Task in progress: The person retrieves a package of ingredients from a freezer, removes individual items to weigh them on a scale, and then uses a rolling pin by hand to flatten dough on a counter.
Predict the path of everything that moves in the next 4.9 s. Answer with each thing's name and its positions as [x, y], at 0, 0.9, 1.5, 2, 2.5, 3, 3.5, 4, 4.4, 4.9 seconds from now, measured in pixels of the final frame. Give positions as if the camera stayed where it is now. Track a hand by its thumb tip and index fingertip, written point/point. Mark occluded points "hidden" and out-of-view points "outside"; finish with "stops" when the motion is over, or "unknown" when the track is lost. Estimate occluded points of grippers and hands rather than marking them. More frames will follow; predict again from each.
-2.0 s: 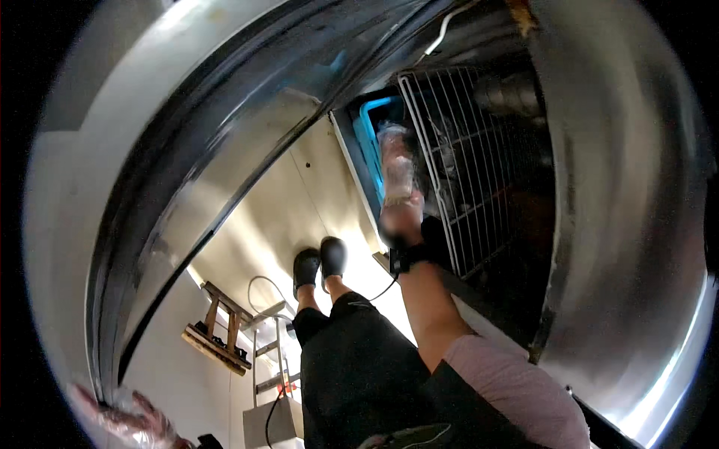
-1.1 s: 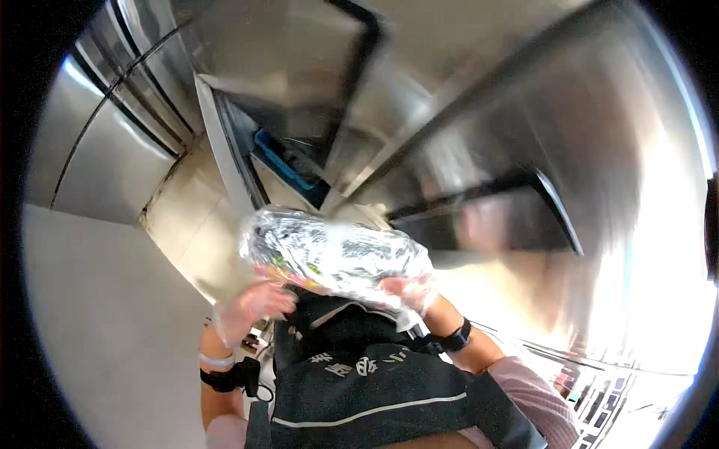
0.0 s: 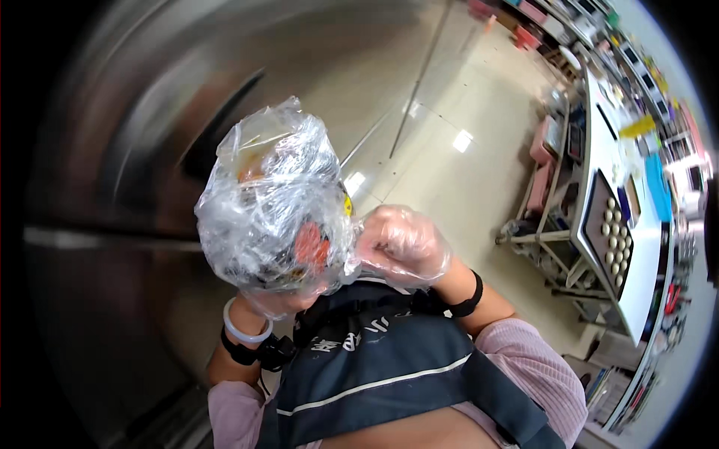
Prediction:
black packet with yellow lettering: [281, 213] [538, 92] [585, 102] [597, 95] [587, 71] [566, 37] [577, 40] [609, 79] [609, 102] [603, 108]
orange and yellow printed bag of paste: hidden hidden hidden hidden [594, 76] [573, 45] [583, 47] [614, 82] [616, 106] [604, 101]
sheet of clear cling film: [279, 202] [544, 93] [588, 101] [605, 100] [600, 87] [578, 56] [581, 44] [613, 82] [615, 104] [611, 108]
pink dough scraper: hidden hidden hidden [603, 100] [603, 100] [607, 121] [611, 131] stops
left hand: [317, 272]/[327, 247] [543, 95]/[539, 94] [581, 79]/[580, 87] [602, 97]/[595, 91] [588, 61]/[592, 75] [569, 31]/[570, 44] [581, 35]/[580, 48] [614, 73]/[613, 86] [615, 101]/[616, 104] [609, 102]/[604, 105]
right hand: [358, 262]/[362, 237] [564, 116]/[539, 125] [598, 103]/[592, 102] [612, 101]/[608, 103] [617, 107]/[615, 111] [603, 112]/[605, 116] [600, 90]/[600, 92] [612, 108]/[610, 114] [615, 101]/[615, 111] [616, 109]/[615, 110]

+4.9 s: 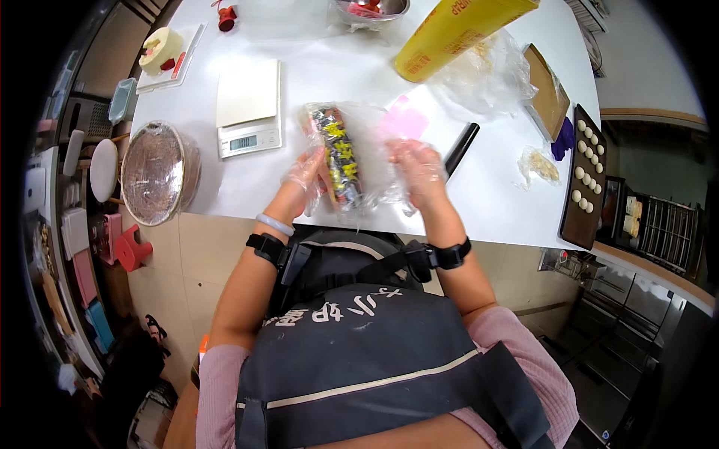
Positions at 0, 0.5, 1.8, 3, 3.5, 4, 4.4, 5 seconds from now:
black packet with yellow lettering: [338, 155] [359, 162] [320, 162] [328, 164] [329, 165] [327, 164] [326, 163] [371, 163]
orange and yellow printed bag of paste: [320, 163] [337, 158] [343, 178] [312, 155] [308, 159] [308, 157] [310, 158] [333, 171]
sheet of clear cling film: [368, 155] [384, 167] [357, 157] [377, 177] [366, 175] [391, 173] [405, 174] [405, 174]
left hand: [325, 151]/[327, 156] [331, 176]/[311, 148] [331, 171]/[300, 138] [317, 154]/[314, 150] [316, 154]/[321, 166] [313, 191]/[310, 170] [316, 146]/[313, 153] [322, 159]/[326, 154]
right hand: [395, 150]/[388, 148] [386, 148]/[405, 141] [367, 122]/[358, 119] [331, 169]/[357, 143] [363, 159]/[372, 145] [426, 130]/[425, 130] [342, 146]/[361, 124] [366, 171]/[379, 148]

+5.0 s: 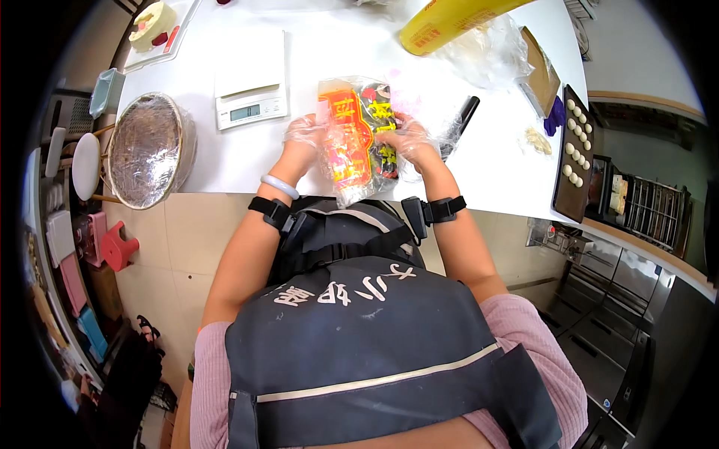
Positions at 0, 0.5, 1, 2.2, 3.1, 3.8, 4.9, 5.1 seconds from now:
black packet with yellow lettering: [380, 131] [379, 138] [378, 145] [337, 130] [335, 128] [331, 94] stops
orange and yellow printed bag of paste: [345, 137] [381, 137] [412, 137] [396, 136] [394, 129] [401, 105] stops
large lump of dark paste: hidden hidden hidden hidden hidden [450, 116] [301, 173] [290, 163]
left hand: [331, 125]/[336, 120] [359, 119]/[363, 120] [370, 124]/[371, 122] [345, 122]/[341, 115] [332, 103]/[341, 104] [343, 92]/[310, 81] [299, 130]/[314, 164] [279, 122]/[317, 155]
right hand: [376, 138]/[387, 117] [390, 137]/[394, 139] [426, 133]/[426, 130] [380, 100]/[366, 102] [387, 118]/[372, 114] [475, 106]/[474, 100] [314, 162]/[320, 138] [314, 130]/[317, 132]

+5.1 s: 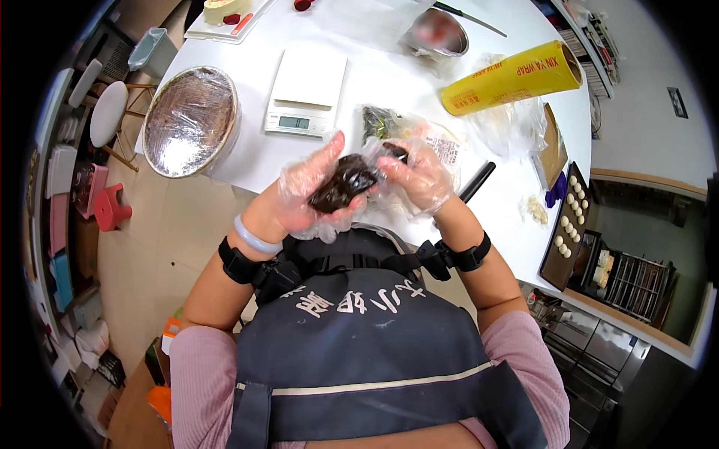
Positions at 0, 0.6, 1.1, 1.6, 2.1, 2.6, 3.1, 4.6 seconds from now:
large lump of dark paste: [345, 183] [355, 161] [298, 172] [291, 160] [260, 142] [338, 147] [340, 159] [318, 155]
small portion of dark paste: hidden hidden [353, 119] [324, 93] [304, 76] [307, 75] [307, 75] [374, 154]
left hand: [350, 146]/[372, 183] [358, 144]/[358, 163] [318, 145]/[322, 156] [296, 127]/[305, 136] [247, 120]/[264, 118] [353, 146]/[352, 139] [359, 166]/[357, 165] [316, 119]/[341, 110]
right hand: [375, 162]/[371, 164] [362, 133]/[351, 133] [344, 143]/[350, 130] [306, 157]/[296, 128] [304, 76]/[311, 70] [351, 86]/[389, 56] [402, 53]/[395, 43] [351, 155]/[352, 136]

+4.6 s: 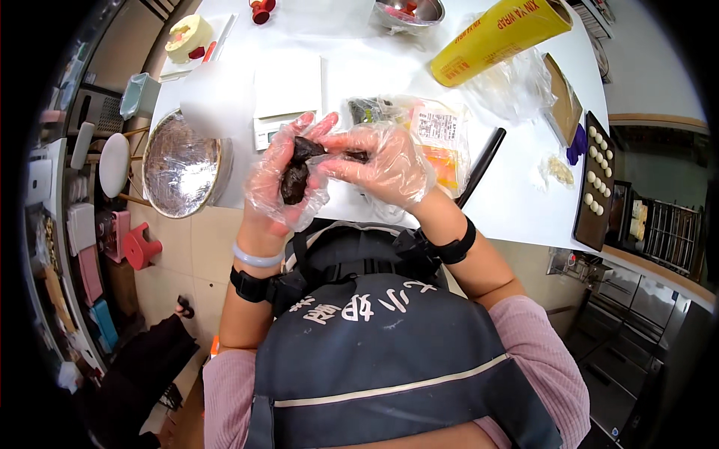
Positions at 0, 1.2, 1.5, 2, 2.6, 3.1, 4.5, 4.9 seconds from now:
large lump of dark paste: [298, 171] [317, 157] [315, 158] [340, 148] [250, 156] [228, 190] [243, 199] [248, 215]
small portion of dark paste: [355, 156] [468, 167] [496, 157] [507, 157] [518, 158] stops
small portion of dark paste: hidden hidden hidden hidden [327, 116] [505, 161] stops
left hand: [284, 137]/[311, 118] [312, 131]/[337, 118] [308, 136]/[329, 123] [303, 121]/[333, 123] [237, 152]/[239, 142] [220, 182]/[219, 169] [223, 177]/[233, 165] [226, 175]/[242, 189]
right hand: [329, 164]/[329, 142] [484, 133]/[476, 151] [523, 154]/[510, 154] [492, 129]/[503, 125] [300, 101]/[298, 107] [299, 47]/[320, 38] [276, 85]/[290, 60] [283, 104]/[283, 90]

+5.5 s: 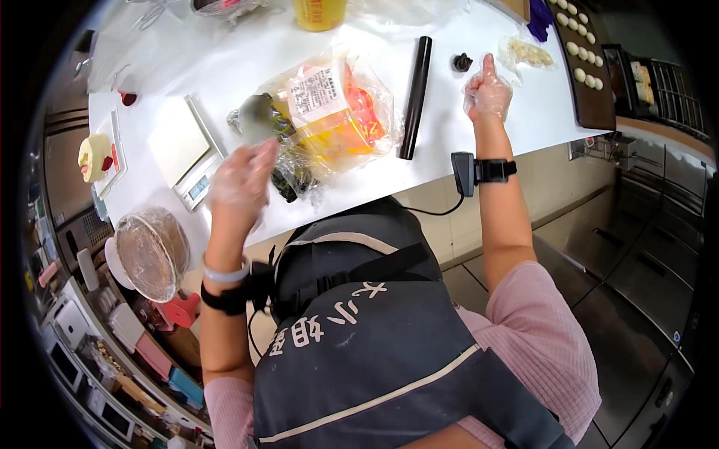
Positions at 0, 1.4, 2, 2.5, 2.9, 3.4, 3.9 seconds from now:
orange and yellow printed bag of paste: [328, 112] [306, 130] [314, 124] [312, 122] [314, 127] [311, 127] [320, 116]
left hand: [274, 151]/[265, 158] [244, 143]/[250, 145] [271, 141]/[235, 118] [268, 135]/[232, 115] [265, 128]/[233, 113] [267, 125]/[236, 113] [272, 116]/[236, 109]
right hand: [488, 56]/[476, 78] [285, 134]/[276, 123] [273, 115]/[276, 111] [284, 122]/[289, 120] [277, 144]/[283, 142] [277, 151]/[281, 144] [301, 129]/[305, 121]

